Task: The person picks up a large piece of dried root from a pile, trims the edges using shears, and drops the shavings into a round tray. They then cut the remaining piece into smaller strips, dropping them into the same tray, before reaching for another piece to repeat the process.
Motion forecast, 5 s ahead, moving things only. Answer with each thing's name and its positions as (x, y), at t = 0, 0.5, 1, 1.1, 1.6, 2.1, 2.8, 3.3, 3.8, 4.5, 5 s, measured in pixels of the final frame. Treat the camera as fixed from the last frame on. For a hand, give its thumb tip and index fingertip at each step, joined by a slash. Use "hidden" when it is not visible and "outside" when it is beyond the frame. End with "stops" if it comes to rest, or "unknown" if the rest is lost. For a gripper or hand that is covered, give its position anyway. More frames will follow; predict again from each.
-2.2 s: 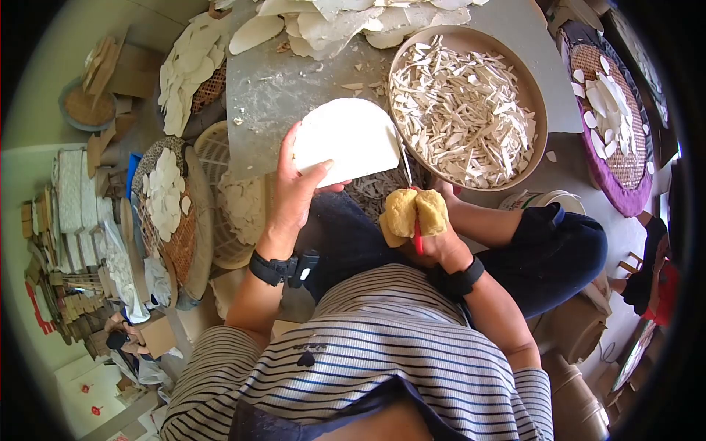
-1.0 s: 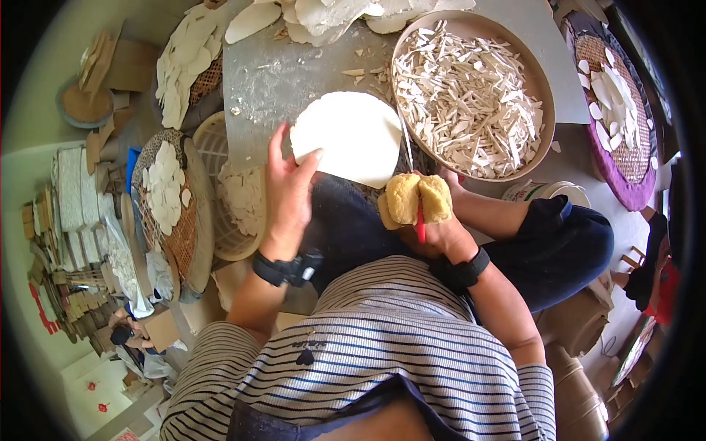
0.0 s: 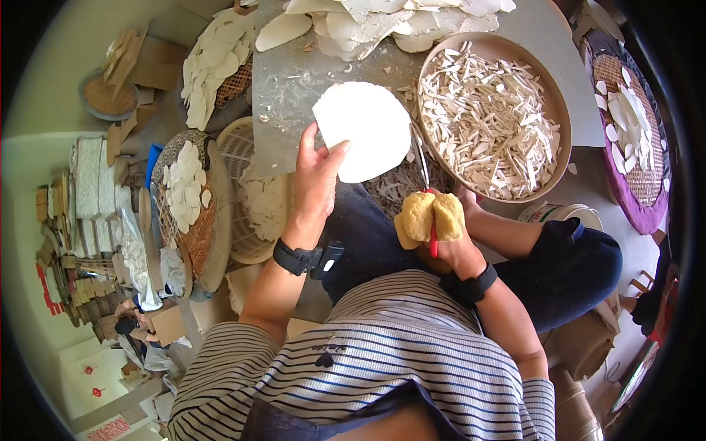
red-handled shears with yellow padding: (429, 196) (416, 207) (417, 210) (418, 210) (409, 201) (413, 198) (411, 174) (422, 170) (443, 179) (430, 201) (431, 202)
rounded white root slice with a straight edge: (363, 130) (373, 133) (372, 136) (372, 136) (349, 120) (359, 135) (367, 130) (346, 93) (376, 145) (358, 153) (358, 150)
left hand: (346, 144)/(325, 120) (351, 144)/(338, 113) (353, 142)/(343, 112) (354, 142)/(349, 115) (335, 118)/(337, 119) (351, 130)/(351, 133) (357, 116)/(360, 112) (333, 106)/(333, 95) (372, 170)/(361, 132) (353, 158)/(357, 130) (349, 155)/(356, 127)
right hand: (428, 211)/(419, 192) (405, 234)/(404, 218) (411, 226)/(409, 219) (406, 239)/(404, 222) (402, 241)/(391, 206) (401, 229)/(393, 192) (393, 222)/(387, 183) (418, 189)/(406, 173) (424, 202)/(414, 184) (414, 233)/(406, 211) (416, 229)/(408, 216)

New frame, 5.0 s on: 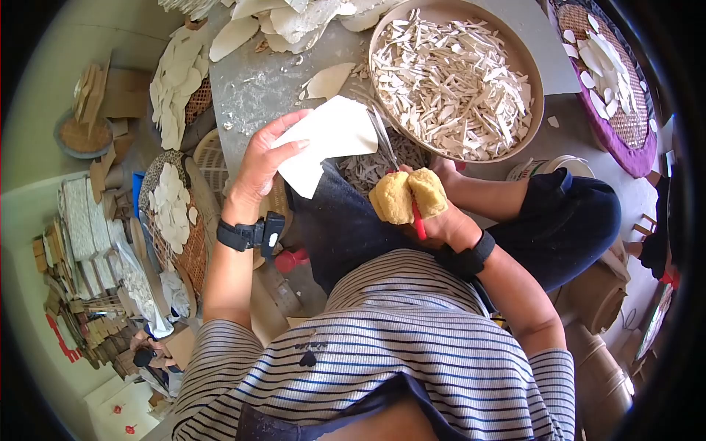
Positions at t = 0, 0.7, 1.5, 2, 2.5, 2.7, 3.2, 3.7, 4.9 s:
red-handled shears with yellow padding: (402, 176) (406, 178) (414, 222) (406, 199) (402, 209) (402, 208) (405, 210) (404, 202) (395, 200)
rounded white root slice with a straight edge: (325, 139) (329, 154) (609, 72) stops
small pointed root offcut: (330, 80) (330, 80) (330, 80) (329, 79) (258, 201) (257, 276) hidden hidden hidden
left hand: (306, 144)/(310, 115) (314, 148)/(327, 125) (638, 132)/(648, 99) (317, 85)/(305, 70) (251, 209)/(256, 194) (253, 285)/(255, 276) (197, 235)/(201, 223) (278, 13)/(267, 12) (264, 86)/(239, 75)
right hand: (391, 207)/(381, 195) (395, 214)/(388, 192) (400, 217)/(400, 199) (406, 220)/(406, 215) (396, 226)/(392, 227) (399, 204)/(400, 214) (396, 224)/(392, 218) (401, 218)/(400, 215) (396, 222)/(392, 212)

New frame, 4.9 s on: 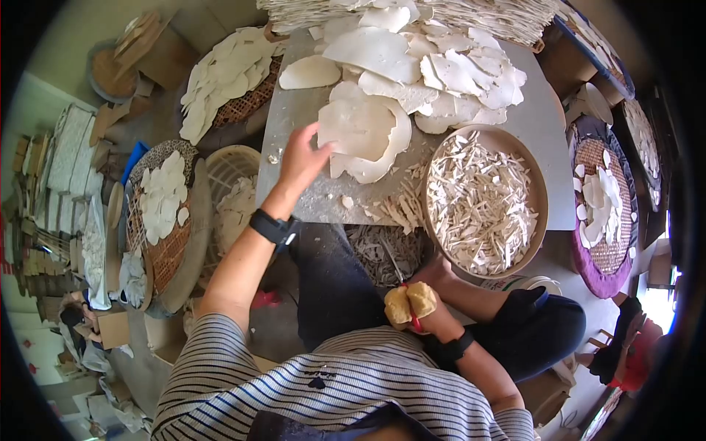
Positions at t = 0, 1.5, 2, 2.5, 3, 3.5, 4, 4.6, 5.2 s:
red-handled shears with yellow padding: (405, 288) (444, 277) (449, 276) (450, 276) (441, 274) (440, 275) (436, 275) (432, 270) (431, 270)
oblong white root slice: (357, 128) (428, 236) (439, 237) (432, 248) (419, 227) (420, 221) (413, 222) (411, 240) (404, 250)
large heart-shaped white root slice: (377, 154) (367, 134) stops
left hand: (332, 145)/(312, 121) (409, 256)/(381, 213) (421, 252)/(403, 208) (413, 260)/(396, 213) (390, 228)/(375, 195) (415, 240)/(406, 217) (407, 242)/(394, 211) (400, 261)/(391, 224) (387, 267)/(386, 226)
right hand: (400, 306)/(399, 297) (421, 293)/(417, 283) (431, 290)/(428, 279) (443, 283)/(432, 272) (423, 287)/(425, 277) (424, 291)/(425, 282) (420, 290)/(414, 285) (411, 289)/(411, 278) (414, 290)/(412, 276)

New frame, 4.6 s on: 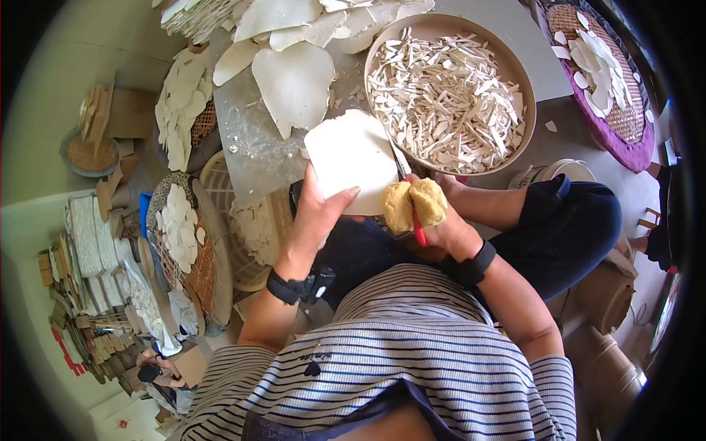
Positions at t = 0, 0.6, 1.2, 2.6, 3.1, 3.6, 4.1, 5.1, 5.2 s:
red-handled shears with yellow padding: (408, 185) (408, 186) (402, 187) (406, 196) (402, 200) (398, 210) (397, 219) (418, 177) (417, 180)
oblong white root slice: (352, 161) (353, 174) (334, 161) (342, 180) (330, 187) (140, 115) hidden hidden hidden
large heart-shaped white root slice: (293, 84) (293, 84) (293, 84) (293, 84) (293, 84) (293, 84) (291, 84) (338, 123) (337, 125)
left hand: (355, 188)/(336, 155) (348, 200)/(335, 159) (325, 185)/(300, 151) (322, 195)/(318, 152) (314, 197)/(317, 154) (160, 142)/(160, 133) (270, 97)/(271, 97) (332, 156)/(313, 134) (331, 155)/(313, 134)
right hand: (391, 214)/(388, 202) (397, 214)/(389, 200) (392, 232)/(383, 202) (399, 236)/(387, 211) (393, 238)/(387, 212) (392, 230)/(394, 222) (397, 238)/(393, 231) (403, 207)/(396, 187) (406, 210)/(399, 194)

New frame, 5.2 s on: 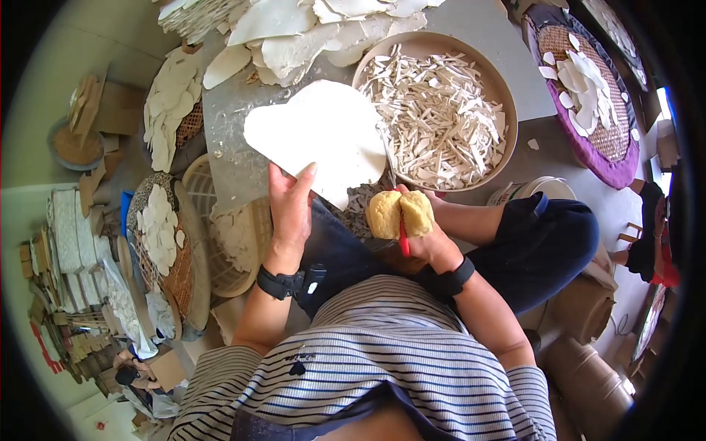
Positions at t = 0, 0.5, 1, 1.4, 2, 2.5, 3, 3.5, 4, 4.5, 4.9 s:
red-handled shears with yellow padding: (396, 194) (390, 199) (380, 216) (381, 216) (390, 192) (393, 191) (394, 193) (386, 202) stops
large heart-shaped white root slice: (322, 138) (314, 137) (277, 169) (283, 169) (319, 172) (322, 177) (323, 177) (311, 174) (312, 184) (316, 191) (316, 193)
left hand: (314, 167)/(298, 145) (301, 168)/(295, 143) (261, 164)/(254, 163) (271, 170)/(269, 163) (302, 201)/(301, 181) (307, 204)/(306, 184) (306, 203)/(306, 181) (297, 190)/(274, 159) (294, 196)/(281, 161) (295, 201)/(283, 165) (298, 204)/(284, 161)
right hand: (384, 223)/(378, 207) (381, 218)/(378, 210) (369, 260)/(355, 231) (371, 260)/(363, 229) (378, 220)/(370, 205) (381, 220)/(371, 203) (381, 222)/(374, 206) (372, 231)/(364, 213) (378, 226)/(374, 217) (376, 233)/(373, 219) (377, 236)/(372, 224)

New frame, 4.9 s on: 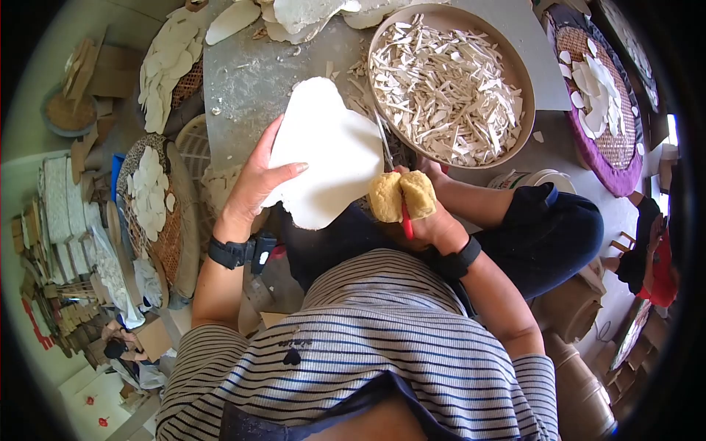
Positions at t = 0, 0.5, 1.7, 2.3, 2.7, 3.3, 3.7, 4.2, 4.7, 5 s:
red-handled shears with yellow padding: (394, 176) (401, 181) (378, 190) (392, 189) (405, 165) (401, 179) (401, 187) (414, 171) (409, 172) (405, 175)
large heart-shaped white root slice: (325, 154) (327, 149) (278, 99) (296, 101) (318, 162) (304, 180) (296, 166) (313, 122) (331, 158) (326, 166)
left hand: (305, 165)/(291, 118) (302, 155)/(301, 102) (249, 119)/(270, 109) (258, 113)/(280, 101) (292, 155)/(300, 116) (284, 165)/(308, 133) (264, 154)/(283, 139) (262, 143)/(266, 125) (286, 170)/(288, 126) (286, 166)/(293, 123)
right hand: (384, 207)/(380, 193) (392, 212)/(388, 199) (373, 243)/(358, 203) (382, 234)/(378, 192) (388, 197)/(381, 179) (394, 209)/(393, 195) (392, 219)/(394, 195) (397, 222)/(390, 193) (389, 203)/(386, 183) (390, 208)/(383, 192)

